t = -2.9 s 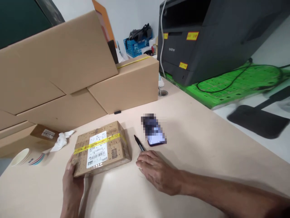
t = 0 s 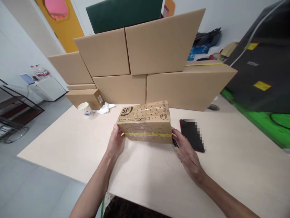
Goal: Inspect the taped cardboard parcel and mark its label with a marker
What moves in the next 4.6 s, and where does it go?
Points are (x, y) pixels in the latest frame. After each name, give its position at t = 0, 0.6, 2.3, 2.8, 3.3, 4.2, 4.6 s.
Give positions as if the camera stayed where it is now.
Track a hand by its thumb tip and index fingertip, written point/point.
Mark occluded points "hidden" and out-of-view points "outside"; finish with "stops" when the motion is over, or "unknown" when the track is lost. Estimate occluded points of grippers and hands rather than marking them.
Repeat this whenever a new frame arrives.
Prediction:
cardboard parcel with yellow tape: (145, 122) (147, 130) (145, 129) (145, 124) (141, 125) (155, 135) (163, 141)
left hand: (117, 125)/(124, 121) (118, 134)/(120, 123) (122, 127)/(123, 120) (123, 135)/(121, 119) (115, 123)/(122, 120) (125, 133)/(131, 123) (128, 142)/(136, 133)
right hand: (177, 150)/(174, 130) (178, 162)/(177, 140) (175, 146)/(169, 131) (177, 144)/(171, 129) (172, 149)/(167, 133) (188, 132)/(175, 126) (192, 134)/(177, 130)

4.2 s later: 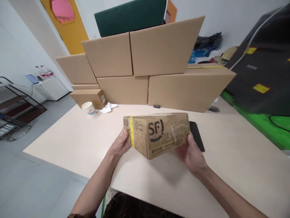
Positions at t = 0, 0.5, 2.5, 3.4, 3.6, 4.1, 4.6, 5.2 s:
cardboard parcel with yellow tape: (156, 133) (164, 139) (148, 141) (144, 130) (149, 129) (156, 117) (155, 129) (151, 126)
left hand: (128, 131)/(134, 122) (131, 139)/(138, 131) (130, 130)/(131, 118) (126, 127)/(130, 122) (120, 126)/(136, 124) (129, 135)/(143, 134) unknown
right hand: (189, 131)/(176, 126) (192, 132)/(178, 129) (170, 158)/(169, 132) (176, 151)/(163, 132) (183, 145)/(169, 130) (181, 146)/(178, 128) (180, 145)/(173, 126) (183, 151)/(168, 146)

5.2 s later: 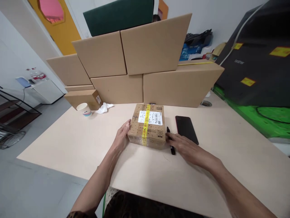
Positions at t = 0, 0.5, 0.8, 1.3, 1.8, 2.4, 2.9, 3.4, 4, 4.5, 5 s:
cardboard parcel with yellow tape: (147, 124) (147, 123) (144, 122) (152, 126) (150, 124) (146, 121) (145, 121) (145, 121) (145, 120) (144, 120) (135, 122)
black marker pen: (171, 142) (171, 142) (177, 140) (226, 124) (209, 126) (174, 115) (176, 115) (181, 153) (169, 157) stops
smartphone with red edge: (186, 130) (186, 130) (186, 130) (186, 130) (186, 130) (186, 130) (186, 130) (186, 130) (183, 127) (182, 125) (180, 120)
left hand: (129, 123)/(132, 120) (165, 148)/(167, 136) (161, 142)/(163, 137) (148, 149)/(153, 147) (144, 143)/(148, 143) (142, 140)/(146, 135) (142, 140)/(145, 135) (141, 138)/(145, 135) (136, 132)/(141, 129) (134, 134)/(139, 131) (146, 141)/(151, 133)
right hand: (180, 146)/(165, 143) (175, 143)/(164, 144) (177, 139)/(168, 139) (216, 116)/(212, 121) (212, 112)/(189, 122) (165, 114)/(166, 118) (161, 114)/(164, 120) (173, 143)/(167, 147) (177, 132)/(186, 122) (177, 131)/(191, 121) (185, 122)/(188, 115)

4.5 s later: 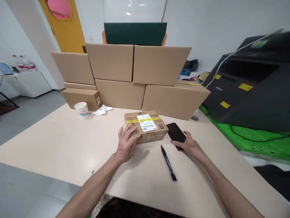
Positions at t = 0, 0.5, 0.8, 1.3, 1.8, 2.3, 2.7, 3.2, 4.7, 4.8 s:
smartphone with red edge: (177, 134) (178, 128) (160, 124) (152, 124) (153, 126) (153, 126) (153, 126) (153, 125) (161, 130) (161, 130)
left hand: (133, 138)/(139, 136) (148, 146)/(153, 138) (160, 135)/(158, 127) (152, 134)/(153, 128) (153, 135)/(154, 128) (153, 135)/(153, 129) (153, 135)/(153, 129) (153, 135)/(153, 128) (156, 140)/(160, 131) (157, 141)/(160, 131)
right hand: (171, 139)/(183, 132) (182, 131)/(183, 125) (166, 127)/(164, 119) (158, 126)/(157, 119) (158, 128)/(157, 121) (158, 128)/(157, 121) (158, 128)/(157, 121) (158, 128)/(157, 120) (163, 145)/(161, 137) (163, 145)/(162, 137)

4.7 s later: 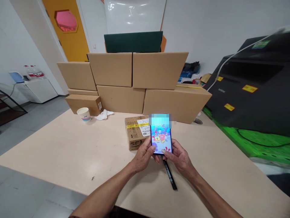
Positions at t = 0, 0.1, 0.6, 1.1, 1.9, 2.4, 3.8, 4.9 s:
cardboard parcel with yellow tape: (140, 132) (140, 132) (140, 132) (140, 132) (140, 132) (143, 134) (149, 127) (148, 130)
black marker pen: (169, 172) (169, 172) (169, 172) (169, 172) (169, 172) (169, 172) (171, 160) hidden
smartphone with red edge: (161, 135) (161, 135) (173, 139) (181, 144) (182, 141) stops
left hand: (157, 146)/(160, 136) (157, 147)/(160, 136) (155, 144)/(153, 132) (155, 144)/(155, 133) (154, 145)/(156, 135) (132, 125)/(131, 124) (128, 122)/(131, 119) (120, 119)/(128, 121)
right hand: (164, 151)/(162, 142) (164, 151)/(162, 143) (177, 152)/(178, 147) (182, 152)/(187, 151) (198, 160)/(195, 153) (167, 132)/(166, 132) (171, 159)/(172, 164) (169, 128)/(163, 128)

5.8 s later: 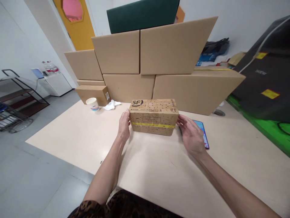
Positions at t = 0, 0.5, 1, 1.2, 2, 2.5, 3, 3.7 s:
cardboard parcel with yellow tape: (154, 116) (157, 116) (153, 113) (158, 109) (163, 117) (161, 115) (162, 125) (160, 129)
left hand: (128, 108)/(132, 112) (137, 116)/(136, 109) (137, 114)/(134, 109) (146, 122)/(142, 108) (142, 115)/(144, 114) (126, 108)/(144, 114) (139, 119)/(137, 108) (139, 116)/(135, 114)
right hand: (185, 121)/(181, 116) (185, 121)/(178, 121) (176, 124)/(171, 121) (177, 123)/(169, 121) (185, 120)/(180, 120) (204, 119)/(195, 114) (197, 116)/(189, 113) (191, 121)/(180, 120)

